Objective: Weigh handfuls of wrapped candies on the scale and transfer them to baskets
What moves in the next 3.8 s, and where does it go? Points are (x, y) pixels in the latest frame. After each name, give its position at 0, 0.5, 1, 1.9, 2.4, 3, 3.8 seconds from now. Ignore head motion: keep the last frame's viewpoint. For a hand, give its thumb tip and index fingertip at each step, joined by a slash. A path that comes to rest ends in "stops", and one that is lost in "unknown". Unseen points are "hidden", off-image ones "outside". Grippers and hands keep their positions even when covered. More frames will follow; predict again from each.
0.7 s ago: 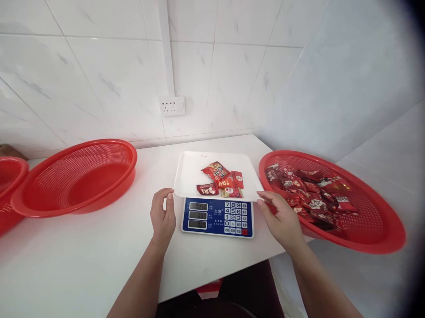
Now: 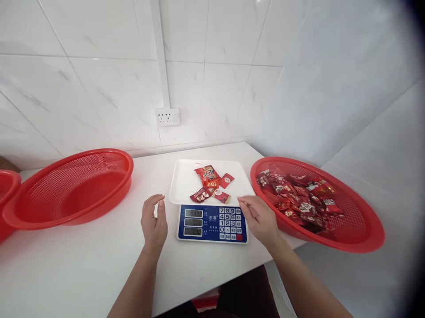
red plastic basket: (70, 188) (87, 190) (123, 197) stops
dark red candy with white lettering: (201, 195) (201, 195) (202, 194) (160, 185) stops
red-orange snack packet: (212, 184) (212, 184) (212, 184) (217, 184) (167, 175) (138, 186) (138, 186)
red patterned snack packet: (207, 174) (207, 174) (207, 174) (207, 174) (207, 174) (197, 167) (145, 199)
left hand: (161, 201)/(163, 197) (138, 197)/(129, 190) (209, 196)/(207, 189) (214, 187)/(212, 185) (174, 178)/(174, 174) (196, 172)/(195, 159) (227, 178)/(228, 173)
right hand: (240, 204)/(233, 200) (251, 218)/(247, 220) (252, 221)/(246, 221) (252, 221)/(246, 222) stops

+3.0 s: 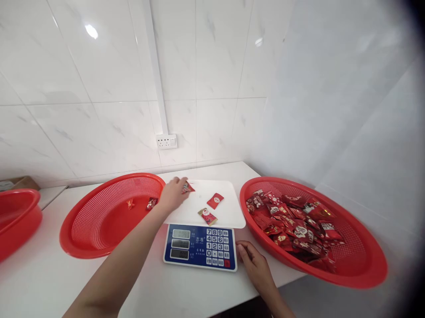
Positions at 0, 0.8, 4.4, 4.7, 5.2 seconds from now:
red patterned snack packet: (187, 187) (104, 200) stops
small red candy with white oval: (215, 201) (219, 199) hidden (117, 195) (117, 195)
small dark red candy: hidden hidden (289, 195) (225, 181) (190, 184)
red and black candy: hidden hidden hidden (239, 196) (202, 199)
left hand: (186, 192)/(186, 180) (215, 199)/(217, 193) (150, 213)/(152, 209) (149, 214)/(151, 209) (147, 215)/(149, 209)
right hand: (238, 245)/(234, 248) (238, 245)/(233, 247) (284, 195)/(287, 198) (226, 186)/(230, 189) (201, 184)/(203, 190)

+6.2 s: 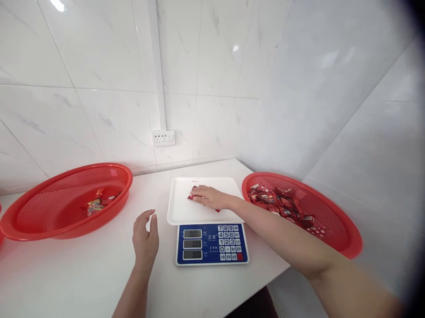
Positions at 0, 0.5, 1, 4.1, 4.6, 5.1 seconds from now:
long red packet with gold characters: hidden hidden (288, 195) (224, 196) stops
right hand: (193, 198)/(188, 197) (280, 233)/(263, 205) (294, 208)/(283, 190) (289, 210)/(287, 204) (299, 209)/(298, 207) (260, 192)/(257, 188)

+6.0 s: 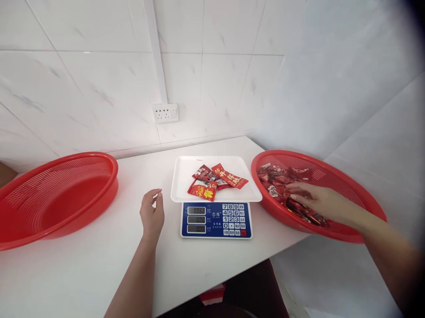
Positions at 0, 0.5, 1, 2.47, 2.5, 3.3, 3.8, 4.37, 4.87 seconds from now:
red plastic basket: (54, 199) (54, 199) (54, 199) (75, 200) (76, 200) (118, 189) stops
small dark red candy: (202, 172) (202, 172) (202, 172) (202, 172) (202, 172) (206, 175) (177, 177) (133, 181) (133, 181)
red and black candy: (211, 178) (211, 178) (211, 178) (211, 178) (211, 178) (213, 181) (176, 180) (126, 178) (126, 178)
right hand: (291, 193)/(284, 189) (281, 187)/(273, 182) (249, 205)/(245, 207) (266, 218)/(259, 222) (266, 218)/(259, 221) (264, 218)/(256, 222) stops

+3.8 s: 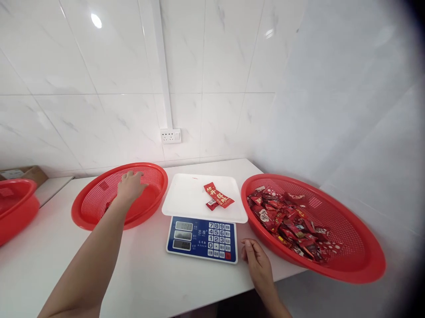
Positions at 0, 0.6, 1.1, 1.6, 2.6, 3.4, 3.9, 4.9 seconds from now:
small dark red candy: (170, 192) (133, 191) (133, 191) hidden hidden hidden hidden hidden
red and black candy: (167, 195) (127, 189) stops
long red packet with gold characters: (218, 195) (219, 195) hidden hidden (139, 197) stops
left hand: (146, 180)/(147, 175) (218, 204)/(223, 195) (165, 182)/(167, 174) unknown
right hand: (247, 241)/(241, 245) (246, 241)/(240, 245) (245, 241)/(239, 245) (275, 221)/(267, 218) (291, 205)/(285, 202) (275, 242)/(264, 222) (275, 206)/(271, 200) (270, 211)/(269, 210)

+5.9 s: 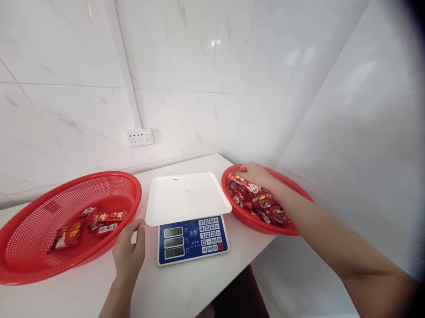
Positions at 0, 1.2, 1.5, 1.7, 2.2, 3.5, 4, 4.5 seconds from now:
red, yellow and white packet: (238, 178) (187, 192) stops
pair of tiny red candies: hidden hidden hidden (241, 187) (218, 184) (205, 197) stops

